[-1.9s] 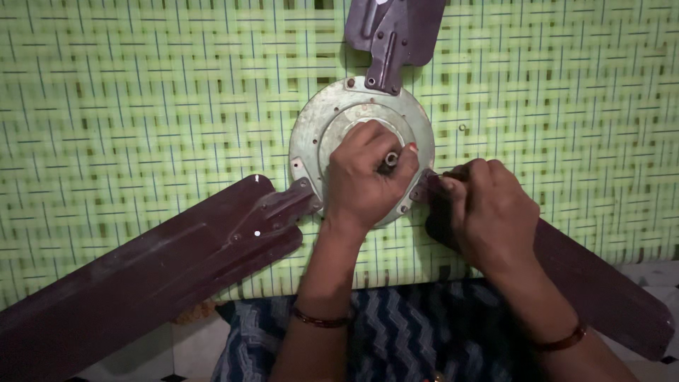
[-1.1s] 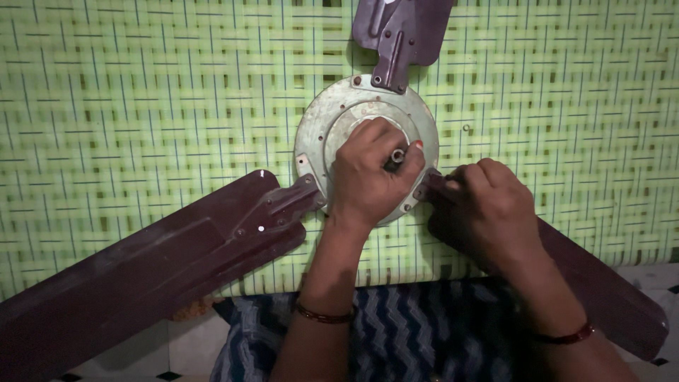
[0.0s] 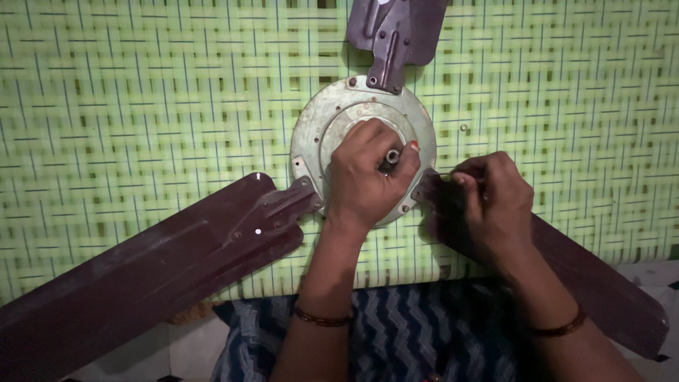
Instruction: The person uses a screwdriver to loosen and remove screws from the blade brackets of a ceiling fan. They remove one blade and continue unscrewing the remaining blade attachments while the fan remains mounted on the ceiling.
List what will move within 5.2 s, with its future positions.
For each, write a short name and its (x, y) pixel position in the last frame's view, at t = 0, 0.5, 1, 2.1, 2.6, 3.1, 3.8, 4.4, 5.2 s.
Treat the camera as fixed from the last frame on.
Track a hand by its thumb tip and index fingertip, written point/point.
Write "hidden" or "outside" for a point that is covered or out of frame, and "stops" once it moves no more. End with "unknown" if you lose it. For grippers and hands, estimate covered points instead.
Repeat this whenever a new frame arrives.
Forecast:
right hand: (460, 172)/(466, 168) (468, 174)/(464, 169) (471, 172)/(467, 165) (452, 178)/(464, 182) (447, 203)/(460, 177) (466, 189)/(467, 172) (463, 197)/(478, 199) (466, 189)/(481, 191) (459, 182)/(471, 182)

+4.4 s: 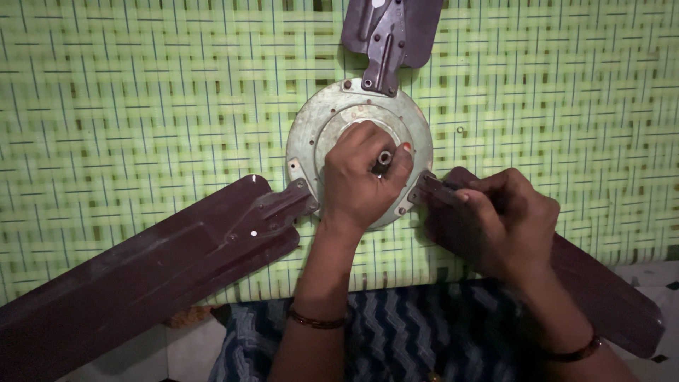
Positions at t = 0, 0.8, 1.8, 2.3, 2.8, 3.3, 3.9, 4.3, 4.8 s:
right hand: (462, 188)/(477, 190) (456, 181)/(468, 181) (462, 181)/(463, 178) (467, 193)/(465, 179) (462, 179)/(462, 174) (467, 178)/(464, 171) (460, 180)/(460, 173) (454, 185)/(454, 177) (466, 177)/(484, 191)

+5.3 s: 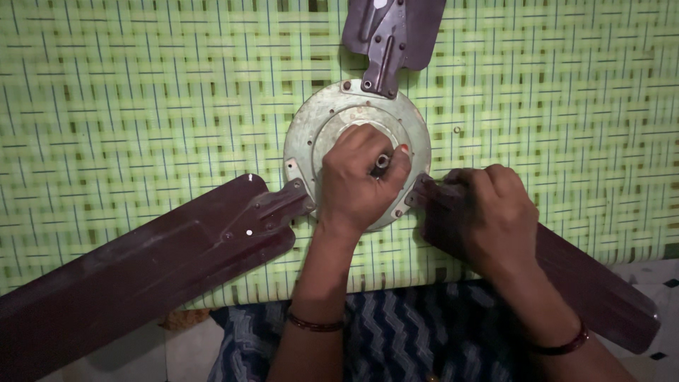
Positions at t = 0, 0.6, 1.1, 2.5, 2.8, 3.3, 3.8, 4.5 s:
right hand: (457, 191)/(457, 178) (459, 187)/(467, 173) (455, 188)/(465, 184) (453, 186)/(463, 186) (458, 183)/(470, 176) (451, 185)/(467, 183) (457, 181)/(474, 179) (454, 184)/(471, 185)

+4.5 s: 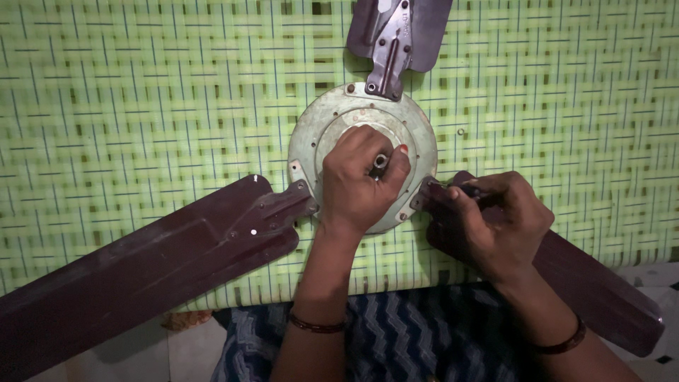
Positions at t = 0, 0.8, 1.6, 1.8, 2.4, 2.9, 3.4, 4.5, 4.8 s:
black-handled screwdriver: (471, 192) (468, 195) (470, 190) (471, 193) (469, 193) (467, 195) (465, 192) (463, 208) (463, 209)
right hand: (456, 185)/(473, 186) (455, 194)/(461, 184) (468, 185)/(475, 174) (470, 191)/(469, 180) (463, 187)/(469, 183) (459, 192)/(463, 190) (466, 194)/(461, 188) (454, 222)/(464, 210) (463, 223)/(473, 212)

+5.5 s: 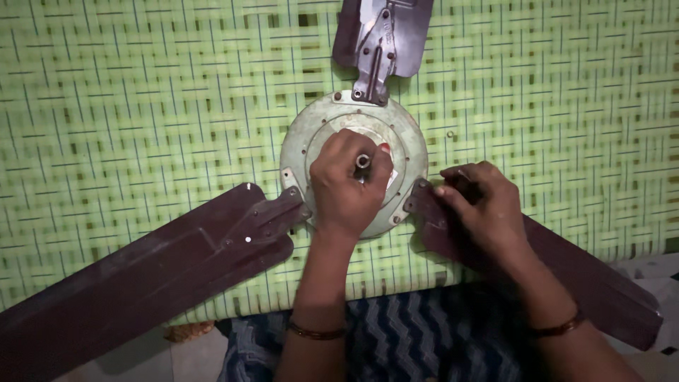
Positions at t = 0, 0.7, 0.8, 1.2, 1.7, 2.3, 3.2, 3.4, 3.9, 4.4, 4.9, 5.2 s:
black-handled screwdriver: (463, 183) (458, 176) (458, 175) (471, 172) (472, 179) (478, 179) (487, 176) (483, 168) (476, 156) (470, 171) (468, 181) (465, 180)
left hand: (385, 148)/(374, 157) (394, 147)/(379, 154) (395, 152)/(380, 151) (390, 163)/(380, 163) (398, 167)/(388, 169) (319, 134)/(280, 147) (343, 119)/(289, 133) (344, 117)/(293, 134) (348, 119)/(288, 128) (346, 123)/(287, 122) stops
right hand: (436, 194)/(446, 172) (416, 221)/(433, 182) (416, 218)/(433, 179) (465, 174)/(474, 160) (465, 174)/(473, 170) (466, 179)/(471, 175) (482, 173)/(479, 167) (489, 164)/(476, 165) (480, 153)/(480, 151) (467, 171)/(468, 168) (469, 178)/(470, 176) (470, 178)/(471, 176)

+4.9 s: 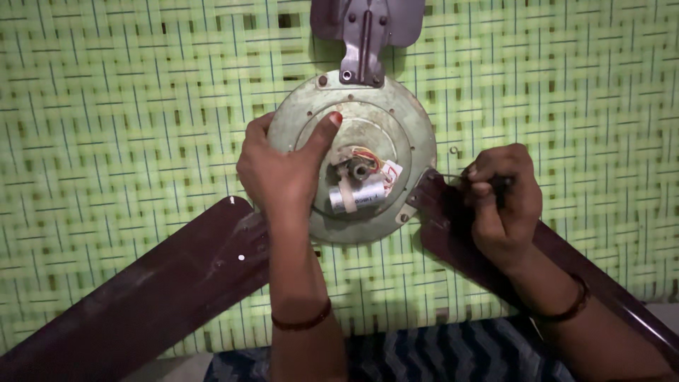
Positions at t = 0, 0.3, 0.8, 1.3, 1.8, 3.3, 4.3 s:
black-handled screwdriver: (477, 179) (473, 179) (473, 185) (472, 185) (461, 198) (506, 157) (474, 190)
left hand: (338, 121)/(274, 121) (336, 122)/(272, 123) (335, 122)/(275, 122) (338, 122)/(274, 123) (336, 124)/(276, 124) (516, 286)/(503, 218) (515, 286)/(526, 242)
right hand: (478, 176)/(479, 174) (480, 176)/(480, 174) (472, 180)/(472, 180) (473, 182)/(474, 180) (446, 193)/(458, 193) (520, 151)/(522, 150) (474, 191)/(503, 191)

